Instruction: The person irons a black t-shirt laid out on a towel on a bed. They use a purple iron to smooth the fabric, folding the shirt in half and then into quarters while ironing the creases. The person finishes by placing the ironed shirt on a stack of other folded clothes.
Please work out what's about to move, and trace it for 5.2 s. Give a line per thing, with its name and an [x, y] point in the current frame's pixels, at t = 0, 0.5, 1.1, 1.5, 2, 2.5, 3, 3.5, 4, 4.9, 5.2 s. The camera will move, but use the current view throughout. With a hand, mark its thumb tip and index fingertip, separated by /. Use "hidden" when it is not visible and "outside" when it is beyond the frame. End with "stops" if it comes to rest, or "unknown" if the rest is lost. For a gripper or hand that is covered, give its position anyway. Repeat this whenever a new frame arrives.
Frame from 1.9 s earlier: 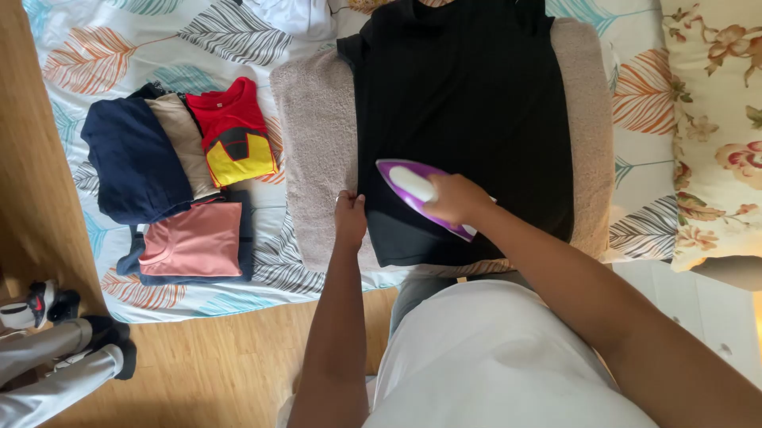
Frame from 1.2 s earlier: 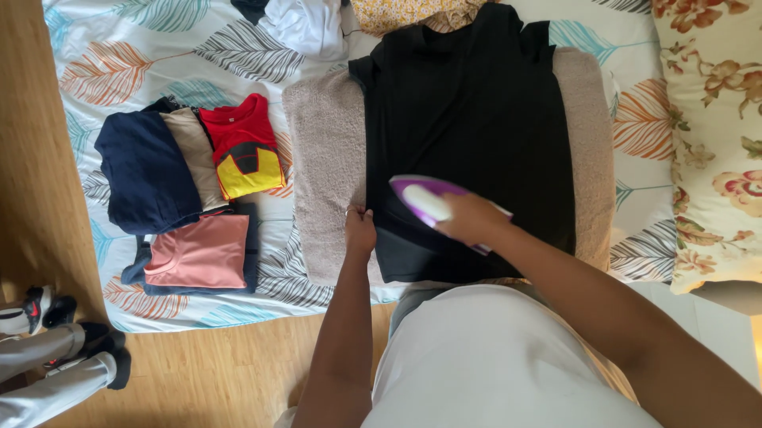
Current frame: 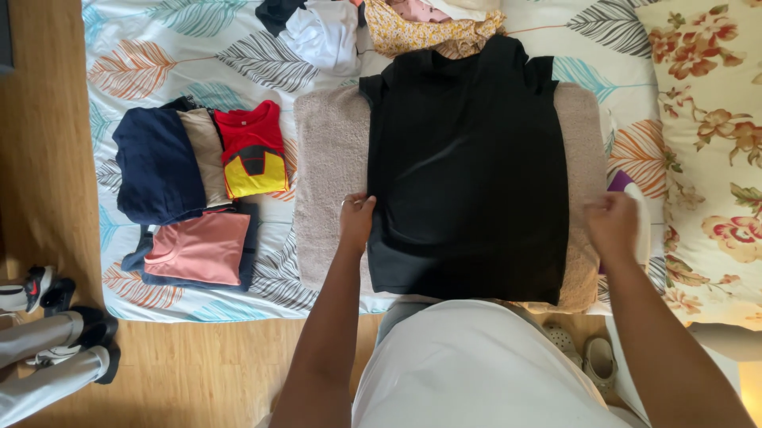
black t-shirt: [467, 176] [489, 144] [469, 213] [467, 207] [467, 201] [469, 198] [473, 194] [464, 200] stops
left hand: [371, 199]/[365, 195] [368, 168]/[369, 160] [382, 297]/[373, 278] [360, 215]/[346, 216] [361, 168]/[344, 180] [347, 176]/[345, 176] [358, 152]/[349, 155] [352, 155]/[342, 153] [350, 165]/[339, 152] [349, 173]/[333, 143] [348, 180]/[331, 145]
right hand: [598, 205]/[601, 202] [624, 179]/[635, 169] [556, 320]/[555, 319] [582, 214]/[589, 215] [560, 162]/[584, 146] [593, 182]/[615, 162] [581, 180]/[616, 157] [536, 135]/[536, 114] [494, 130]/[505, 117] [580, 178]/[604, 155] [571, 184]/[590, 156]

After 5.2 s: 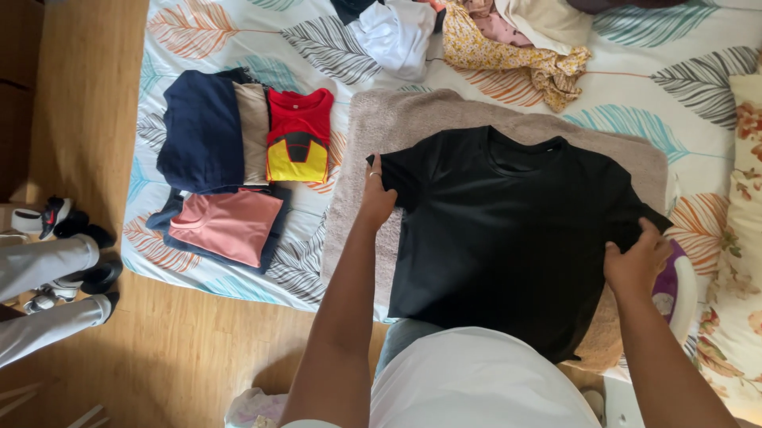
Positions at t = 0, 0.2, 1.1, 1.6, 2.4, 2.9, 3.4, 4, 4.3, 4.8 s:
purple and white iron: [676, 285] [676, 285] [667, 295] [575, 297] [460, 274] [565, 257] [564, 239] [546, 197] [549, 193] [557, 213]
black t-shirt: [505, 238] [506, 242] [479, 242] stops
left hand: [388, 195]/[376, 155] [383, 195]/[371, 156] [400, 253]/[393, 257] [405, 250]/[400, 250] [411, 240]/[394, 235] [400, 238]/[388, 225] [400, 236]/[388, 224] [407, 237]/[386, 224] [417, 241]/[388, 235] [418, 241]/[388, 234]
right hand: [615, 247]/[642, 224] [636, 253]/[641, 231] [664, 307]/[681, 307] [577, 312]/[582, 297] [457, 277]/[471, 272] [564, 253]/[582, 261] [567, 221]/[574, 240] [548, 171]/[552, 182] [548, 166]/[554, 179] [554, 191]/[563, 209]

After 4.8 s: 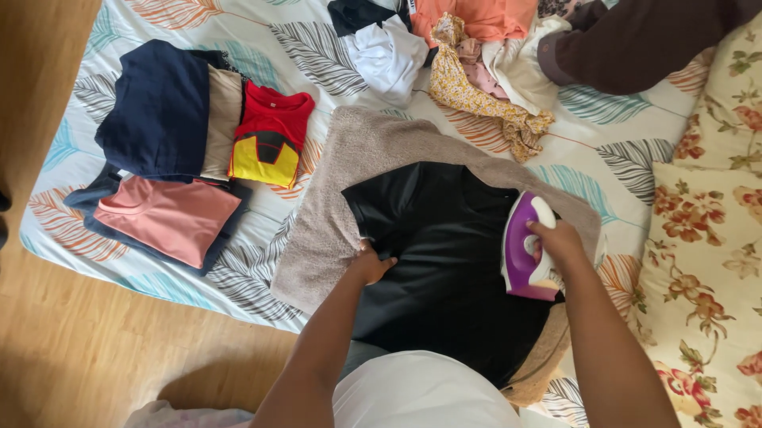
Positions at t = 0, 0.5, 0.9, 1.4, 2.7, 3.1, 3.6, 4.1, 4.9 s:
purple and white iron: [530, 247] [536, 311] [575, 334] [644, 339] [583, 281] [580, 274] [589, 261] [588, 267] [586, 312]
left hand: [395, 255]/[364, 243] [390, 251]/[363, 238] [381, 260]/[354, 247] [527, 325]/[535, 298] [518, 313]/[529, 299] [515, 314]/[525, 299] [514, 313]/[525, 298] [532, 311]/[541, 294] [504, 213]/[501, 217]
right hand: [531, 227]/[536, 244] [537, 303]/[546, 319] [592, 333]/[589, 334] [660, 334]/[664, 344] [587, 284]/[586, 272] [582, 273]/[582, 267] [589, 259]/[594, 260] [589, 262]/[593, 264] [588, 312]/[591, 309]

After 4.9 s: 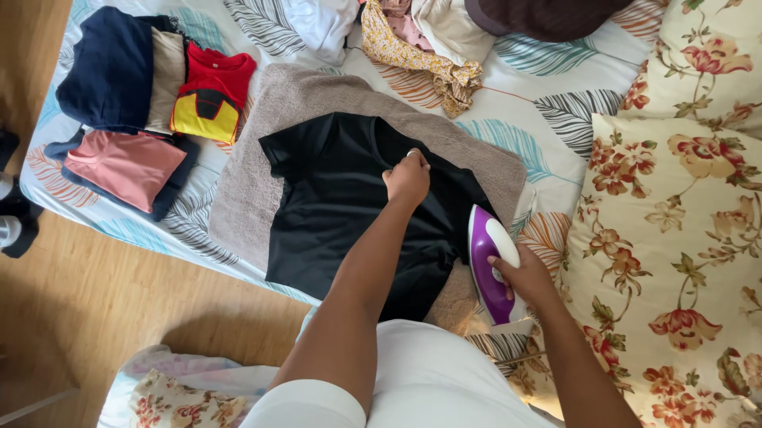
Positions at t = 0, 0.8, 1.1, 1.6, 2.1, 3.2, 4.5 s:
purple and white iron: [494, 264] [482, 247] [485, 266] [316, 246] [208, 168] [282, 134] [338, 189]
left hand: [428, 166]/[425, 170] [423, 173]/[423, 157] [348, 153]/[335, 138] [313, 155]/[302, 155] [309, 158]/[305, 158] [310, 162]/[309, 157] [295, 152]/[297, 155]
right hand: [492, 263]/[503, 262] [494, 240]/[503, 240] [517, 256]/[525, 263] [395, 251]/[408, 256] [312, 170]/[328, 173] [364, 137]/[377, 145] [397, 182]/[415, 188]

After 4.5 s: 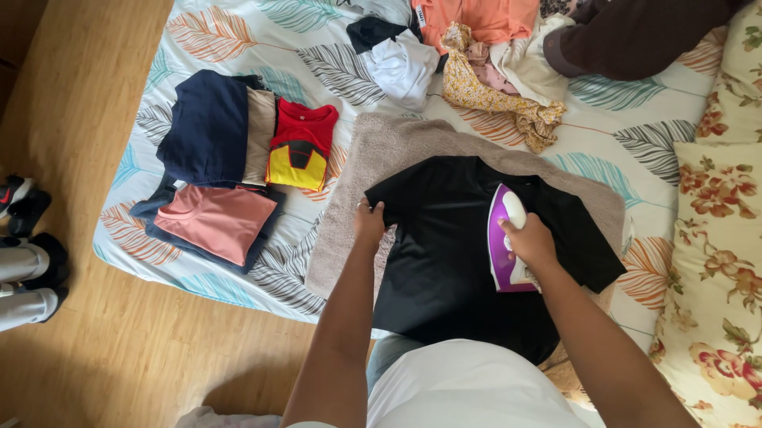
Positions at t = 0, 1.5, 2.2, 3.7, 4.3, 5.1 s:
purple and white iron: [510, 240] [668, 331] stops
black t-shirt: [474, 253] [527, 280] [544, 333] [492, 243] [531, 223] [535, 190]
left hand: [379, 200]/[378, 203] [481, 294]/[464, 262] [462, 371]/[470, 332] [377, 317]/[384, 280] [353, 211]/[364, 215] [342, 103]/[334, 111]
right hand: [499, 226]/[513, 231] [593, 285]/[607, 268] [580, 359]/[574, 336] [660, 321]/[662, 304] [725, 270]/[716, 267] outside

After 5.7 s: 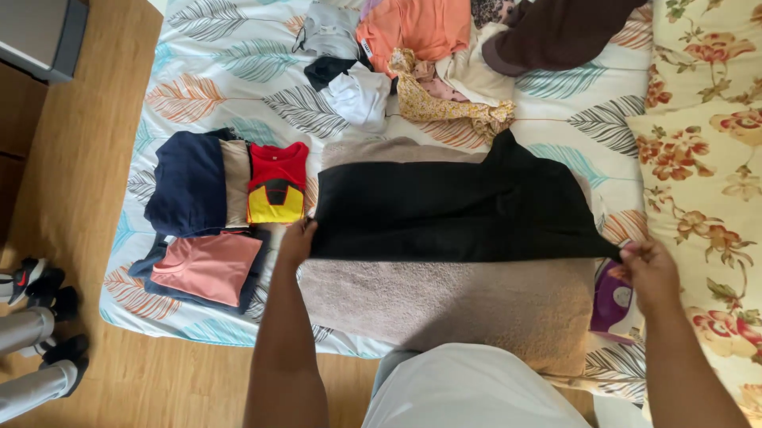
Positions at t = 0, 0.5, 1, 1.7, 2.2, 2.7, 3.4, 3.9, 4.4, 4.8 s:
black t-shirt: [458, 210] [461, 230] [468, 240] [465, 242] [462, 241] stops
left hand: [313, 225]/[313, 224] [309, 255]/[310, 253] [321, 268]/[320, 268] [324, 271]/[316, 269] [332, 267]/[329, 251] [327, 263]/[325, 254] [383, 272]/[363, 243] [362, 264]/[342, 241] stops
right hand: [628, 253]/[632, 247] [616, 269]/[620, 266] [614, 297]/[619, 295] [596, 297]/[606, 293] [545, 250]/[564, 224] [571, 239]/[581, 232] [532, 262]/[562, 239] [580, 275]/[587, 270] [517, 249]/[510, 242] [512, 259]/[525, 229]

